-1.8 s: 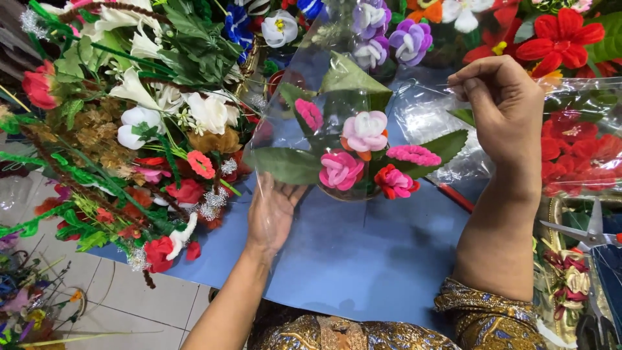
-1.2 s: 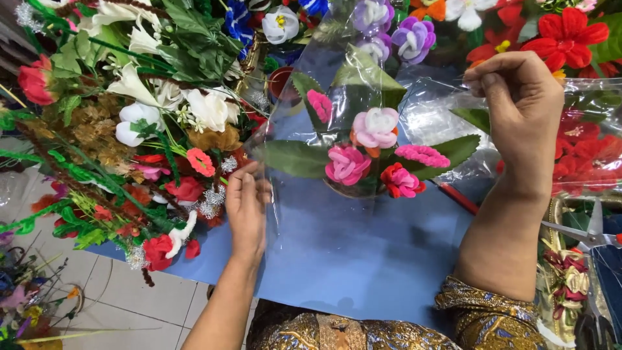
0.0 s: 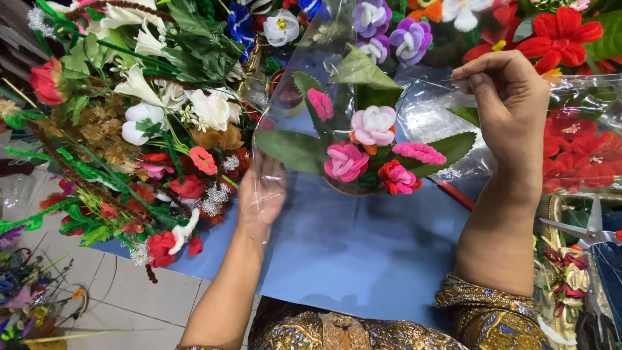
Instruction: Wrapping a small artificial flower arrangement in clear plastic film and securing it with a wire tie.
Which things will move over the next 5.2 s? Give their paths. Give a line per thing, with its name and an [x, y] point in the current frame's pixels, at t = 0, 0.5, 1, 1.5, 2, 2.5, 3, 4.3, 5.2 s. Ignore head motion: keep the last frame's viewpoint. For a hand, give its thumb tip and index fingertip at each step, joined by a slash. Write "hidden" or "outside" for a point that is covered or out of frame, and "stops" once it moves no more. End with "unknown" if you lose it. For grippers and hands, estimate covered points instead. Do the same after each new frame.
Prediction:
clear plastic film sheet: [345, 115] [344, 118] [338, 116] [339, 114] [329, 126] [325, 125] [334, 123] [343, 124] [352, 123]
left hand: [259, 154]/[264, 143] [299, 180]/[304, 181] [288, 175]/[281, 160] [292, 180]/[294, 177] [278, 194]/[280, 165] [276, 170]/[273, 143] [284, 164]/[282, 179] [284, 144]/[268, 107] [291, 175]/[280, 146]
right hand: [475, 71]/[467, 69] [479, 84]/[463, 77] [467, 86]/[461, 81] [468, 94]/[463, 95] [461, 106]/[469, 104] [467, 109]/[464, 109] [474, 114]/[462, 111] [478, 181]/[464, 159] [482, 188]/[463, 164]

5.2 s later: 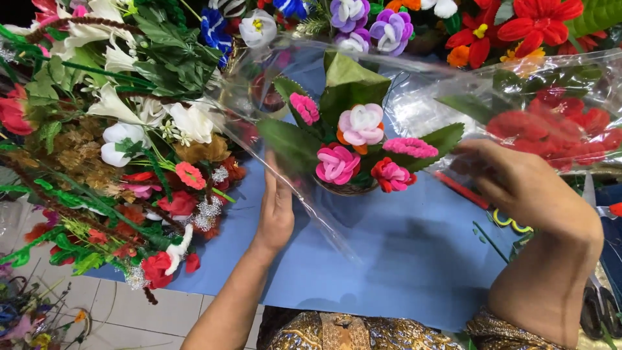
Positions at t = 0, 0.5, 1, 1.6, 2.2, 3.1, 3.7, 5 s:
clear plastic film sheet: [340, 122] [342, 126] [341, 138] [336, 134] [344, 124] [347, 124] [353, 121] [355, 112]
left hand: [283, 182]/[269, 151] [342, 229]/[306, 179] [361, 227]/[350, 217] [312, 235]/[318, 225] [293, 230]/[311, 222] [340, 219]/[349, 197] [398, 202]/[393, 203] [407, 163]/[414, 181]
right hand: [478, 176]/[457, 153] [473, 182]/[455, 160] [456, 190]/[444, 165] [462, 191]/[451, 163] [459, 189]/[450, 165] [460, 192]/[452, 171] [443, 201]/[440, 173] [442, 176]/[463, 161]

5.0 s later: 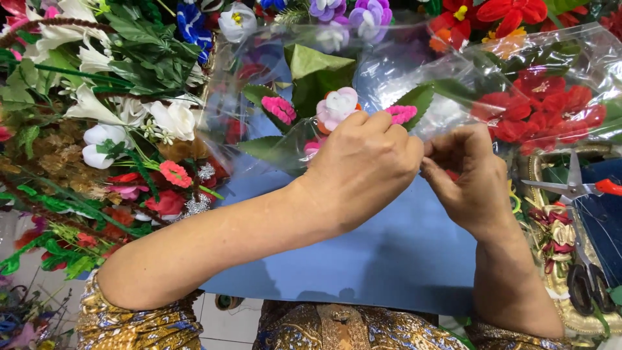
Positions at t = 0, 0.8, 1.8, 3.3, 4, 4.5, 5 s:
left hand: [383, 148]/[391, 166] [393, 144]/[404, 162] [213, 55]/[219, 64] [255, 149]/[260, 144] [265, 167]/[269, 165] [282, 174]/[284, 157] [256, 154]/[275, 147]
right hand: [421, 160]/[440, 143] [415, 171]/[419, 176] [401, 166]/[405, 158] [409, 146]/[413, 145] [421, 124]/[427, 127] [415, 125]/[423, 131] [413, 130]/[413, 128]

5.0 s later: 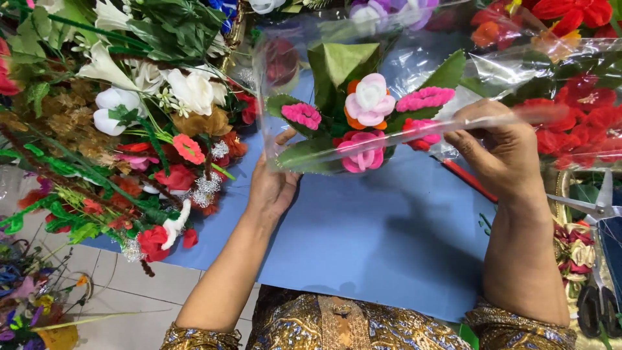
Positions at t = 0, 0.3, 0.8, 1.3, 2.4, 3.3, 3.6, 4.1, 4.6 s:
clear plastic film sheet: [371, 95] [370, 97] [371, 90] [364, 80] [375, 77] [371, 76] [376, 71] stops
left hand: [274, 138]/[293, 132] [308, 160]/[308, 151] [315, 162]/[309, 156] [306, 151]/[302, 141] [281, 128]/[282, 107] [303, 158]/[315, 156] [305, 162]/[315, 154] [308, 162]/[309, 152] [318, 155]/[320, 149]

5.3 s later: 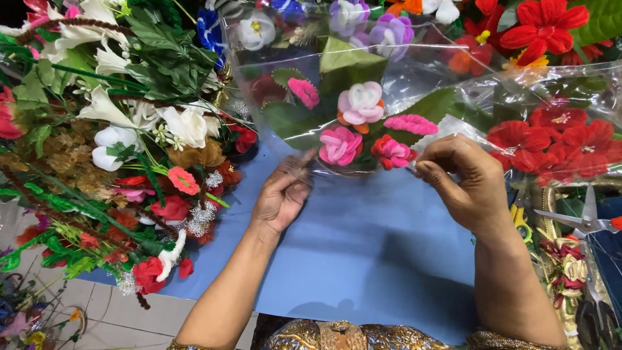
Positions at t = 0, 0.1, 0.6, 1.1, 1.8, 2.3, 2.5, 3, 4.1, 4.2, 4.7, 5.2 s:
clear plastic film sheet: [360, 97] [359, 96] [363, 97] [362, 97] [363, 102] [369, 105] [373, 101] [375, 102] [370, 90] stops
left hand: [302, 175]/[299, 157] [302, 178]/[300, 154] [305, 178]/[299, 155] [295, 168]/[293, 158] [309, 186]/[295, 167] [501, 123]/[513, 109] [511, 106]/[517, 88] [479, 98]/[467, 40] [495, 130]/[476, 141] [498, 134]/[478, 142] [484, 131]/[467, 143] [478, 122]/[459, 144]
right hand: [418, 161]/[421, 164] [426, 160]/[429, 161] [444, 154]/[449, 156] [446, 158]/[450, 160] [454, 159]/[455, 159] [449, 161]/[450, 163] [448, 161]/[450, 163] [456, 154]/[456, 153] [454, 157]/[456, 158] [453, 157]/[456, 158] [462, 158]/[464, 150] [465, 156]/[464, 149]

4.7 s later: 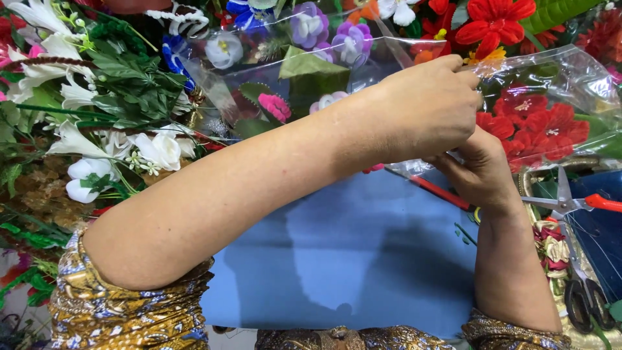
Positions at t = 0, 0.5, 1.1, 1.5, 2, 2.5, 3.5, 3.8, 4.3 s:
left hand: [444, 123]/[429, 137] [437, 116]/[422, 138] [443, 124]/[428, 135] [433, 115]/[421, 136] [434, 113]/[421, 134] [439, 122]/[421, 143] [439, 77]/[433, 83] [406, 40]/[411, 70] [422, 17]/[431, 55]
right hand: [427, 151]/[429, 144] [429, 150]/[427, 142] [433, 151]/[434, 150] [440, 152]/[436, 141] [437, 138]/[429, 127] [436, 142]/[427, 134] [422, 149]/[424, 148] [424, 150]/[425, 149] [438, 152]/[437, 133]

